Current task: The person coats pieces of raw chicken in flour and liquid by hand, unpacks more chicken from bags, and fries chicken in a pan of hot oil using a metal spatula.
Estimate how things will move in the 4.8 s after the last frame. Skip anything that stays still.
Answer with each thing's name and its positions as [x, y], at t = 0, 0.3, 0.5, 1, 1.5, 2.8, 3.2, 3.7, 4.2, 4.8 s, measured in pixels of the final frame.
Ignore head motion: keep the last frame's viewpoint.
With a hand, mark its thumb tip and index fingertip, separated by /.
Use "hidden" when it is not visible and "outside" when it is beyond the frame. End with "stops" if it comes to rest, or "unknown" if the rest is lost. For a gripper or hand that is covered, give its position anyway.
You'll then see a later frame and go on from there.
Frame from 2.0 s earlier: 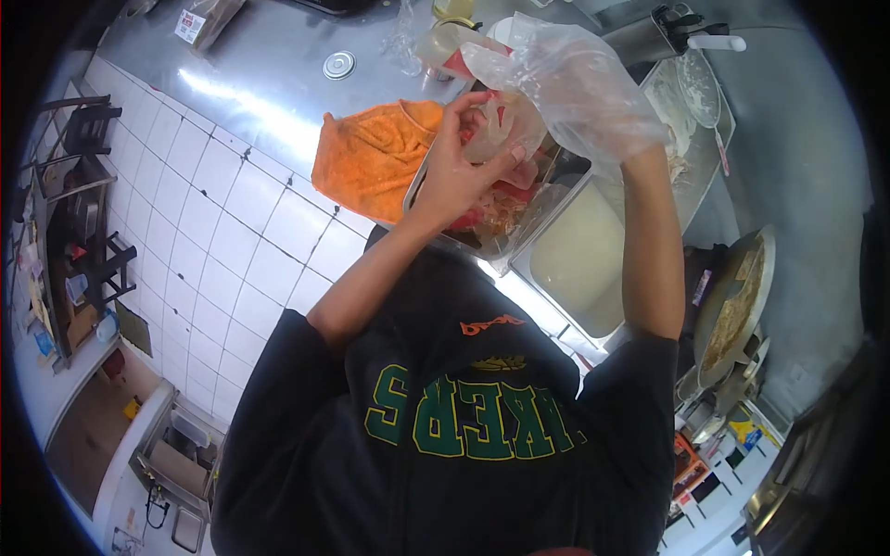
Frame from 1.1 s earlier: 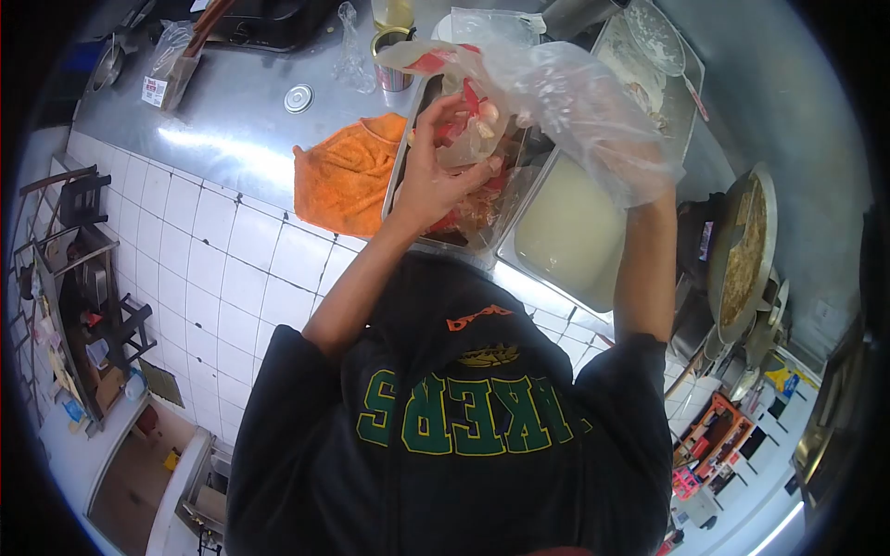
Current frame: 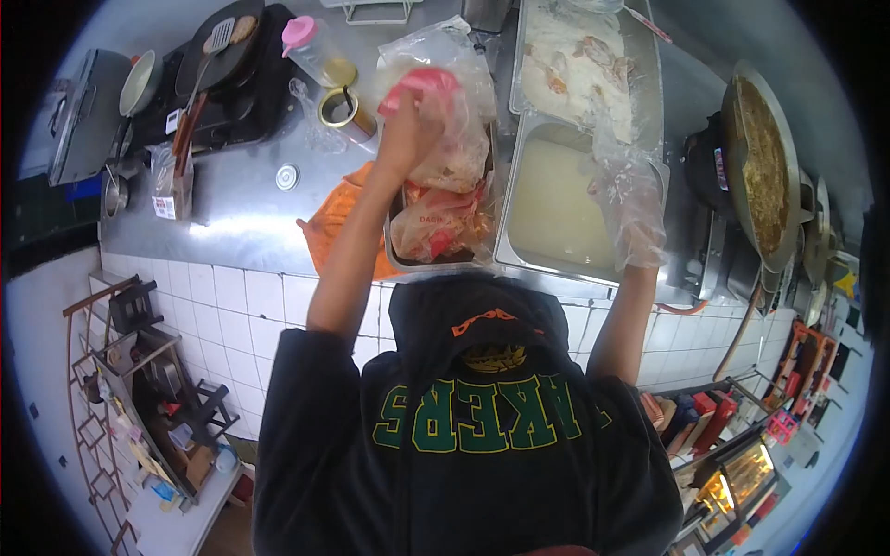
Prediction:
clear and red plastic chicken bag: [444, 128] [441, 158] [442, 151] [370, 130] stops
clear and red plastic chicken bag: [439, 225] [439, 225] [439, 225] [449, 229] [437, 228] [403, 230] [374, 245] [436, 206] [636, 268] [695, 484]
left hand: [440, 111]/[420, 90] [444, 167]/[448, 142] [452, 157]/[458, 134] [425, 240]/[413, 219] [419, 239]/[408, 225] [340, 230]/[347, 218] [345, 259]/[339, 239] [393, 212]/[400, 220] [583, 281]/[590, 279] [703, 480]/[695, 480]
right hand: [609, 174]/[602, 160] [601, 187]/[597, 180] [594, 203]/[595, 188] [601, 215]/[614, 198] [586, 229]/[587, 218] [508, 226]/[511, 210] [523, 248]/[529, 231] [519, 267]/[524, 253] [551, 360]/[597, 306] [653, 489]/[661, 467]

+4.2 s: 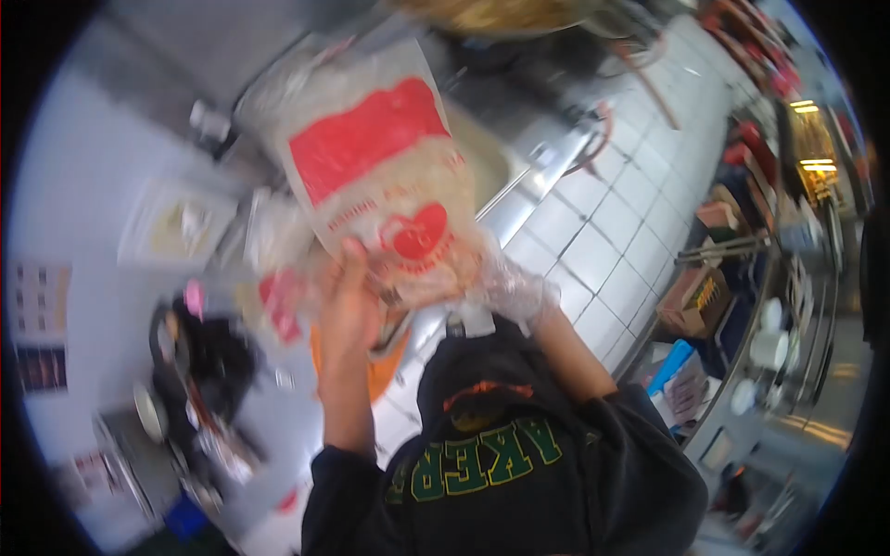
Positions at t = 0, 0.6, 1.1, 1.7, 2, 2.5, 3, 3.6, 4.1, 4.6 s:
clear and red plastic chicken bag: [389, 188] [776, 196] [785, 122] [755, 40] [724, 3] outside outside outside outside outside
left hand: [349, 242]/[373, 232] [770, 184]/[768, 194] [778, 137]/[774, 120] [755, 54]/[752, 51] [728, 19]/[724, 16] outside outside outside outside outside
right hand: [463, 294]/[462, 226] [754, 250]/[740, 229] [775, 151]/[767, 143] [761, 62]/[758, 64] [734, 23]/[731, 20] outside outside outside outside outside

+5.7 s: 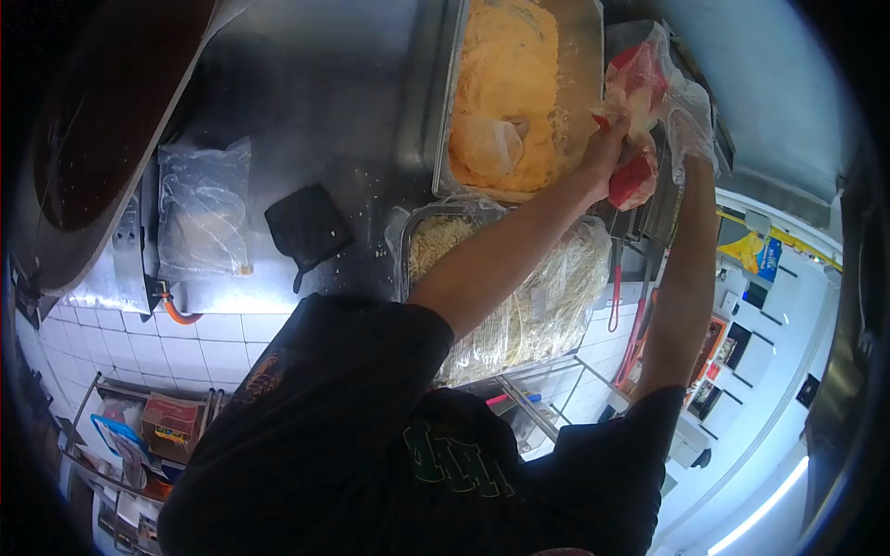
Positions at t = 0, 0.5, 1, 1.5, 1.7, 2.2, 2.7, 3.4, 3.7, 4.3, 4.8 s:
clear and red plastic chicken bag: [636, 114] [639, 144] [628, 143] [650, 152] [647, 147] [643, 155] [666, 173] [701, 192] [702, 187] [697, 170] [686, 145]
left hand: [621, 110]/[634, 124] [634, 136]/[628, 137] [642, 144]/[625, 132] [663, 157]/[656, 155] [656, 148]/[650, 148] [655, 157]/[649, 149] [672, 172]/[655, 170] [681, 209]/[679, 196] [691, 182]/[688, 179] [691, 150]/[691, 149] [678, 159]/[678, 157]
right hand: [662, 89]/[667, 85] [654, 125]/[655, 122] [647, 147]/[645, 137] [672, 119]/[669, 111] [668, 115]/[668, 107] [653, 126]/[650, 120] [695, 134]/[695, 129] [737, 172]/[727, 162] [737, 187]/[720, 167] [691, 194]/[693, 176] [690, 186]/[692, 164]

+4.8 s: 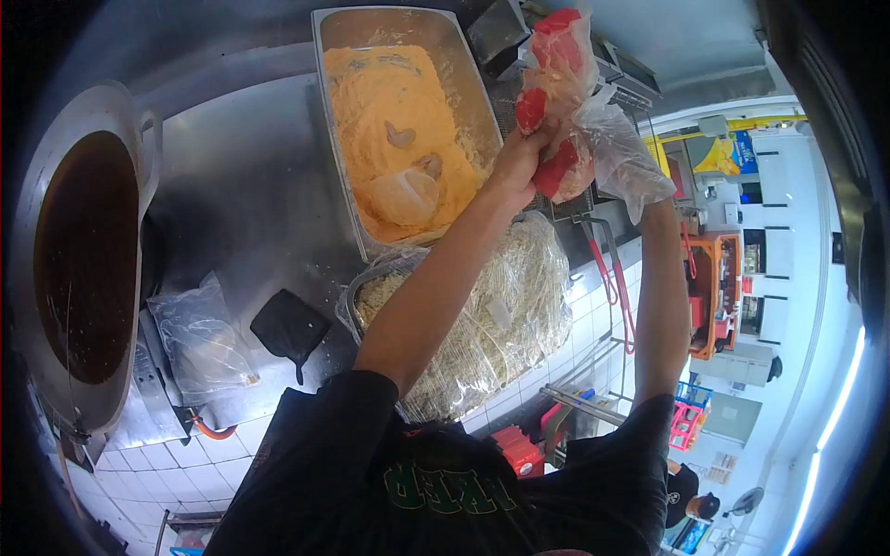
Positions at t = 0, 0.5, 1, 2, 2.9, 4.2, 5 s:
clear and red plastic chicken bag: [560, 100] [551, 98] [549, 107] [537, 130] [534, 117] [546, 129] [554, 133]
left hand: [554, 119]/[558, 116] [554, 123]/[562, 119] [550, 124]/[553, 126] [531, 113]/[548, 118] [522, 107]/[522, 100] [525, 113]/[536, 116] [506, 105]/[529, 100]
right hand: [586, 135]/[581, 112] [586, 141]/[570, 114] [567, 87]/[562, 76] [530, 107]/[530, 105] [529, 105]/[534, 98] [561, 118]/[555, 110] [572, 117]/[578, 101]

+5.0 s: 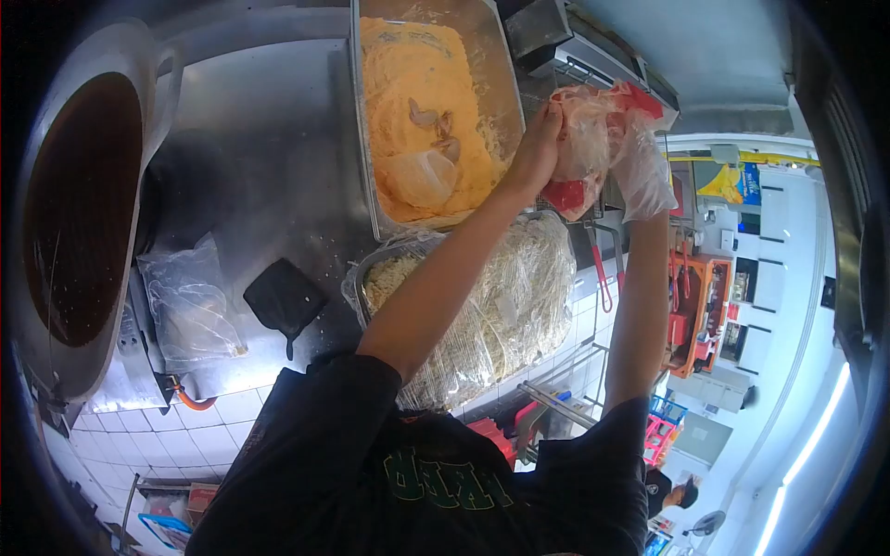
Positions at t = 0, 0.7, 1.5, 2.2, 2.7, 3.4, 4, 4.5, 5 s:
clear and red plastic chicken bag: [587, 139] [651, 122] [631, 97] [653, 104] [625, 102] [587, 92] [577, 96] [571, 106] [578, 99]
left hand: [547, 103]/[569, 103] [619, 182]/[596, 102] [608, 98]/[612, 125] [631, 152]/[634, 125] [615, 125]/[615, 125] [579, 94]/[596, 100] [583, 108]/[591, 95] [590, 118]/[602, 114] [588, 116]/[591, 120]
right hand: [606, 126]/[613, 112] [711, 105]/[697, 101] [605, 148]/[613, 134] [621, 152]/[634, 141] [617, 145]/[623, 130] [609, 131]/[615, 123] [597, 129]/[596, 121] [582, 130]/[586, 113] [596, 91]/[596, 83]

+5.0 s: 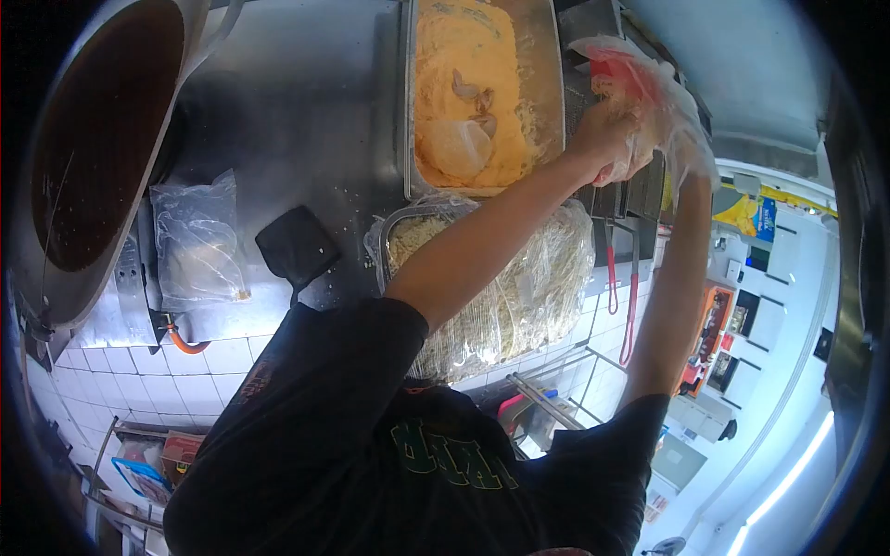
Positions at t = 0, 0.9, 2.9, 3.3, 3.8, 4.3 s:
clear and red plastic chicken bag: [626, 97] [622, 65] hidden hidden hidden hidden
left hand: [633, 115]/[635, 119] [597, 91]/[591, 97] [90, 496]/[90, 488] unknown
right hand: [645, 93]/[645, 86] [657, 81]/[659, 83] [179, 353]/[172, 351] [122, 396]/[127, 393] [72, 398]/[73, 394] [53, 354]/[53, 349]

